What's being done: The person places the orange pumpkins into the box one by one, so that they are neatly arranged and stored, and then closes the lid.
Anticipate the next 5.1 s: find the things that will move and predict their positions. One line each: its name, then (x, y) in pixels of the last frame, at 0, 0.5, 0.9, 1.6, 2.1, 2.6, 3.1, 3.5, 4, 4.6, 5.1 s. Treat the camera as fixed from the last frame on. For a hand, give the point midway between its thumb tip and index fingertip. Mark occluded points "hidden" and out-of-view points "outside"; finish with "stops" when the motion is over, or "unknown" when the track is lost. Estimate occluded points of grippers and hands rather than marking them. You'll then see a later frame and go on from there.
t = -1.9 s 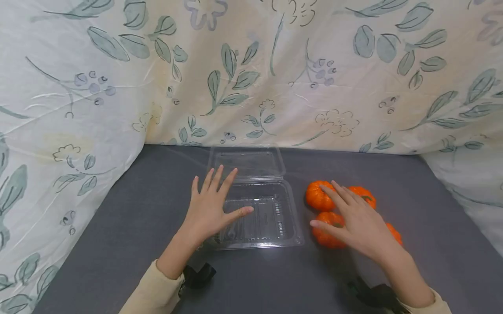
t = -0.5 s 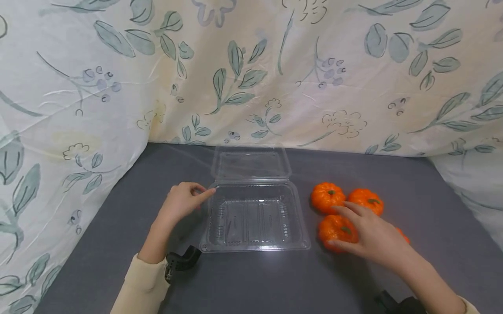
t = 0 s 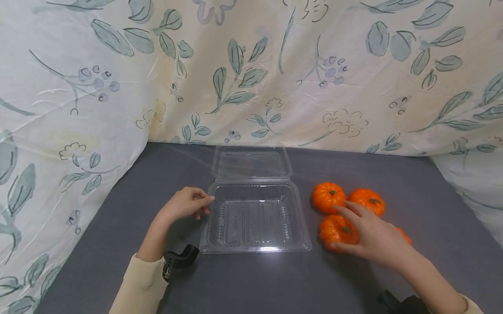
small orange pumpkin: (339, 233) (337, 233) (338, 233) (339, 234) (343, 234) (344, 235) (336, 232) (311, 220) (279, 216) (259, 214) (243, 212)
right hand: (334, 229) (333, 234) (335, 236) (335, 238) (337, 237) (339, 238) (327, 234) (304, 222) (273, 216) (253, 215) (238, 214)

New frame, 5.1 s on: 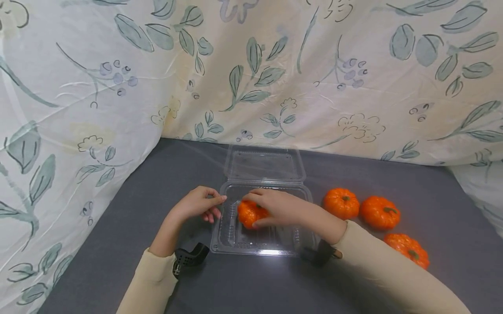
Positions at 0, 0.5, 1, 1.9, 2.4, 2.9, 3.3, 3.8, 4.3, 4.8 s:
small orange pumpkin: (254, 213) (246, 209) stops
right hand: (249, 214) (240, 211) (238, 211) (251, 201) (270, 225) (286, 229) (305, 229) (331, 230) (352, 240) (376, 245)

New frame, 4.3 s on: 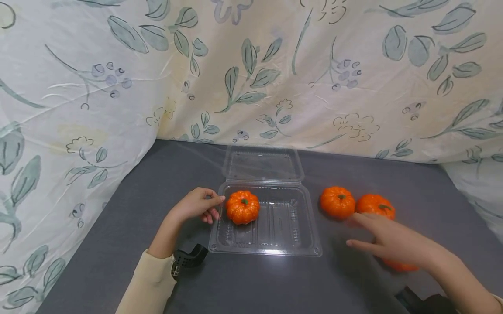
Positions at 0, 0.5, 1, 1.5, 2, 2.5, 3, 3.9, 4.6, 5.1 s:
small orange pumpkin: (398, 256) (398, 256) (396, 249) (393, 248) (392, 247) (391, 248) (391, 253) (389, 260) (379, 250) (356, 236)
right hand: (347, 239) (372, 243) (379, 250) (383, 250) (386, 250) (384, 250) (382, 250) (376, 255) (366, 249) (345, 238)

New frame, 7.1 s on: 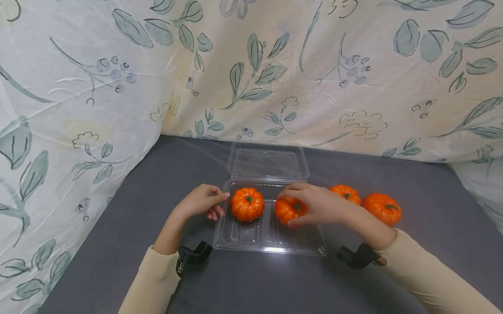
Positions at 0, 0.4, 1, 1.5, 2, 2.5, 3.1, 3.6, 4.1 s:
right hand: (285, 213) (282, 215) (278, 214) (278, 210) (293, 214) (304, 229) (326, 231) (340, 231) (347, 217)

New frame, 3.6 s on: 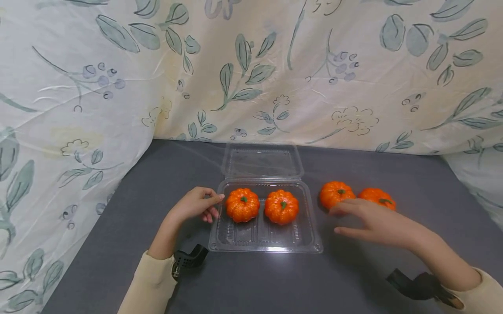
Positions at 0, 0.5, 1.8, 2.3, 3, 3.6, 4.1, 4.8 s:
right hand: (334, 227) (341, 213) (341, 195) (339, 197) (335, 197) (335, 198) (336, 198) (345, 199)

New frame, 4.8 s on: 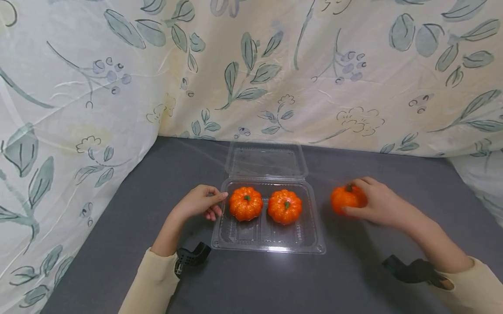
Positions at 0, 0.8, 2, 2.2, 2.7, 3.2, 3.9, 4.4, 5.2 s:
small orange pumpkin: (348, 201) (353, 206) (309, 218) (304, 220) (298, 226) (294, 230) stops
right hand: (348, 200) (351, 202) (305, 213) (301, 215) (295, 222) (292, 227) (295, 232) (294, 234) (292, 227)

